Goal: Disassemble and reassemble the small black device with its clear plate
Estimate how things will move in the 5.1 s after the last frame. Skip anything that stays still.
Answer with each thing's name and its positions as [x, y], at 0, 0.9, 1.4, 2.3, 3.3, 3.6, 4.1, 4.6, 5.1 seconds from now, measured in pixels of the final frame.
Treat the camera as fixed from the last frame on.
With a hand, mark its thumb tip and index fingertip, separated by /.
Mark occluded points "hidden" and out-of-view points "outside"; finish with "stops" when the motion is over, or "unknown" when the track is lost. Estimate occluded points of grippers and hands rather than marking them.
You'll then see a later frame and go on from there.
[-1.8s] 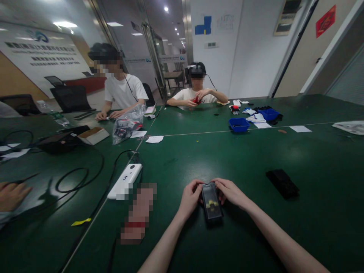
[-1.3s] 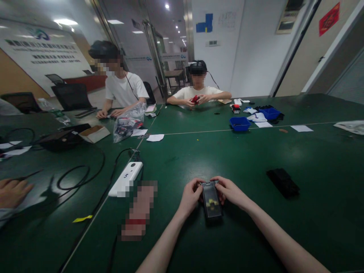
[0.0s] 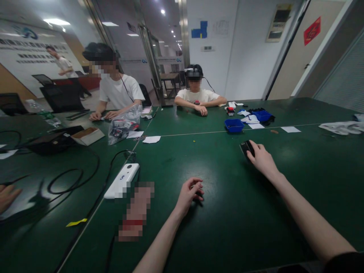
small black device: [247, 150] [247, 152] [249, 153] [255, 156] stops
small black device: hidden hidden hidden [270, 170] [208, 199] [209, 202] stops
clear plastic plate: hidden hidden hidden [272, 179] [272, 179] [272, 179] [243, 178] [217, 185] [209, 193]
right hand: [247, 151]/[248, 143] [251, 155]/[249, 147] [251, 160]/[249, 147] [266, 167]/[271, 161] [209, 184]/[203, 185] [239, 170]/[237, 168] [241, 178]/[242, 177] [212, 177]/[211, 169] [205, 192]/[206, 178]

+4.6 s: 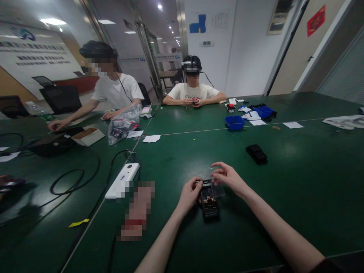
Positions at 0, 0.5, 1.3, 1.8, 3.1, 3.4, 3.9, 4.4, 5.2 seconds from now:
small black device: [257, 154] [257, 154] [257, 154] [257, 154] [257, 154] [257, 154] [257, 154] [257, 154] [252, 148]
small black device: [209, 201] [210, 201] [209, 200] [209, 198] [219, 190] [264, 174] [270, 172] [274, 175] [281, 180]
clear plastic plate: [218, 184] [209, 193] [209, 197] [209, 195] [219, 189] [262, 179] hidden hidden hidden
right hand: [213, 175]/[211, 167] [206, 191]/[206, 177] [209, 192]/[205, 180] [209, 189]/[206, 176] [217, 179]/[217, 173] [260, 170]/[259, 161] [270, 176]/[265, 168] [260, 165]/[264, 160] [252, 152]/[260, 147]

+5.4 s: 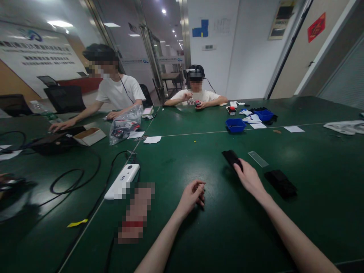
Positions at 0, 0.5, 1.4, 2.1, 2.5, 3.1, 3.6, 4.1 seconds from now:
small black device: [233, 161] [203, 194] [208, 198] stops
clear plastic plate: [258, 159] [258, 159] [259, 159] [217, 180] [223, 180] [206, 192] stops
left hand: [205, 185]/[205, 184] [197, 180]/[197, 177] [204, 183]/[204, 181] stops
right hand: [236, 164]/[236, 160] [207, 188]/[203, 197] [240, 163]/[242, 155] [217, 180]/[215, 178] [221, 169]/[215, 165] [205, 184]/[207, 175] [206, 185]/[209, 176] [207, 187]/[207, 178]

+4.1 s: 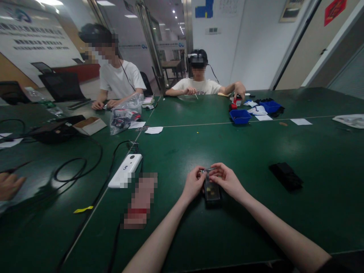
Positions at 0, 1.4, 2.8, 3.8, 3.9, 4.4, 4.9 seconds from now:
small black device: [212, 190] [211, 183] [211, 183] [262, 143] [262, 143] [266, 151] [266, 151]
small black device: [286, 176] [286, 176] [286, 176] hidden hidden hidden [279, 167]
right hand: [211, 178]/[211, 169] [211, 175]/[207, 171] [210, 177]/[209, 168] [260, 147]/[257, 142] [259, 148]/[256, 142] [259, 152]/[259, 142] [274, 168]/[278, 158]

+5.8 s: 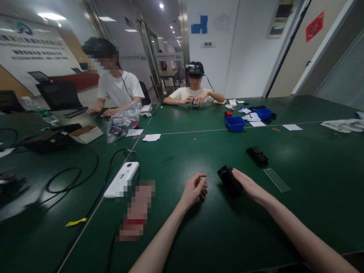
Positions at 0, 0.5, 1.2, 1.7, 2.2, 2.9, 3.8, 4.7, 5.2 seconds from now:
small black device: [230, 183] [211, 199] [211, 199] [210, 199] [210, 200] [210, 199] [211, 198] [248, 175] [273, 174]
clear plastic plate: [277, 180] [277, 180] [267, 176] [239, 185] [211, 190] [211, 194] [211, 195] [244, 175] hidden
right hand: [233, 169]/[227, 169] [215, 182]/[211, 182] [264, 177]/[267, 173] [234, 177]/[227, 171] [209, 188]/[209, 172] [209, 195]/[207, 179] [210, 192]/[207, 176] [246, 176]/[241, 161] [274, 178]/[267, 168]

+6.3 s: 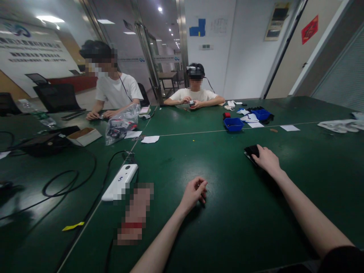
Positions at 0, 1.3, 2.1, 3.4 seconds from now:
small black device: [253, 153] [207, 195] [207, 195] [208, 198]
clear plastic plate: hidden [253, 159] [252, 158] [209, 187]
left hand: [208, 182]/[207, 185] [202, 179]/[201, 179] stops
right hand: [252, 154]/[256, 146] [216, 178]/[213, 175] [238, 163]/[243, 156] [207, 185]/[208, 171]

